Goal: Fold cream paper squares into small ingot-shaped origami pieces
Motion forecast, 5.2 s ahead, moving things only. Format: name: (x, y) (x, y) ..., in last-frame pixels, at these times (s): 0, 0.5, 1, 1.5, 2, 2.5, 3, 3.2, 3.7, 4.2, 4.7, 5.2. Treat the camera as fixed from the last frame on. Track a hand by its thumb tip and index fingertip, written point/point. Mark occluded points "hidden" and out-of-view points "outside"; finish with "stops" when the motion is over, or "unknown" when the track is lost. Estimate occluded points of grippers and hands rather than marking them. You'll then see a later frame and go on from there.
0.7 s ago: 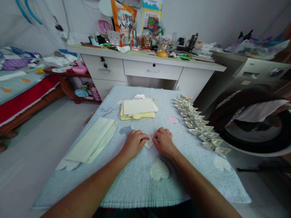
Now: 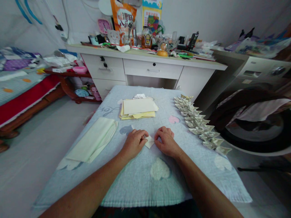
left hand: (146, 140)/(149, 138) (147, 141)/(147, 141) (148, 141)/(146, 143) (147, 140)/(146, 142) (146, 140)/(143, 141) (143, 139)/(143, 139) (146, 142)/(143, 139) (144, 141)/(143, 140) stops
right hand: (156, 140)/(155, 140) (154, 141)/(155, 141) (155, 140)/(154, 142) (157, 136)/(156, 140) (151, 138)/(153, 138) stops

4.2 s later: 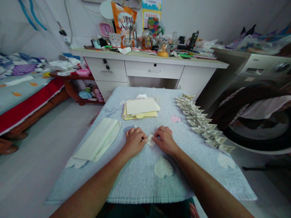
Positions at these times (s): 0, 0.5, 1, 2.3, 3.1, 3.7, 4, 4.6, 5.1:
small folded cream paper: (151, 140) (151, 141) (150, 141) (152, 142) (153, 141) (154, 135) (154, 137) (152, 139) (152, 144)
left hand: (147, 140)/(146, 141) (147, 140)/(146, 142) (145, 139)/(145, 141) (151, 139)/(152, 139) (151, 139)/(152, 138) (150, 137)/(147, 137) (150, 139)/(149, 136) (146, 140)/(150, 141) (148, 145)/(150, 146)
right hand: (153, 138)/(155, 139) (152, 138)/(155, 139) (152, 138)/(157, 139) (151, 141)/(153, 141) (154, 136)/(158, 143) (150, 141)/(153, 142) (152, 141)/(154, 142) (159, 140)/(154, 139) (158, 146)/(154, 145)

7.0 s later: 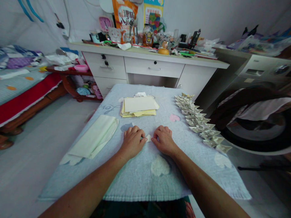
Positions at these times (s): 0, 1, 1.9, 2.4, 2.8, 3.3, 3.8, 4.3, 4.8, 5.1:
left hand: (146, 139)/(144, 138) (150, 140)/(150, 139) (148, 136)/(146, 137) (150, 139)/(147, 140) (150, 142)/(145, 143) (150, 142)/(146, 144) (151, 143)/(145, 145) (149, 143)/(144, 145) stops
right hand: (152, 139)/(154, 139) (152, 140)/(151, 140) (151, 136)/(153, 140) (149, 140)/(153, 142) (150, 139)/(154, 142) (149, 140)/(154, 144) stops

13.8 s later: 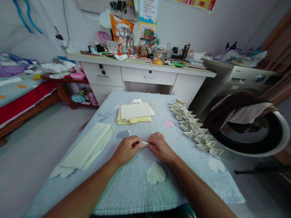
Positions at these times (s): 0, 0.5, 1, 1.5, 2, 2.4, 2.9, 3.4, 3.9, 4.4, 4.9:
left hand: (143, 144)/(143, 147) (142, 146)/(144, 144) (140, 144)/(142, 143) (142, 147)/(144, 144) (143, 148)/(144, 145) (144, 149)/(145, 143) (141, 145)/(146, 143) (143, 146)/(145, 141) (143, 143)/(143, 143) (145, 147)/(146, 138) (145, 144)/(146, 139)
right hand: (147, 145)/(146, 148) (148, 144)/(149, 147) (149, 143)/(148, 140) (147, 145)/(146, 142) (147, 145)/(145, 142) (146, 147)/(145, 142) (147, 147)/(145, 142) (146, 146)/(146, 143) (148, 143)/(148, 141) (148, 140)/(151, 140) (146, 143)/(147, 143)

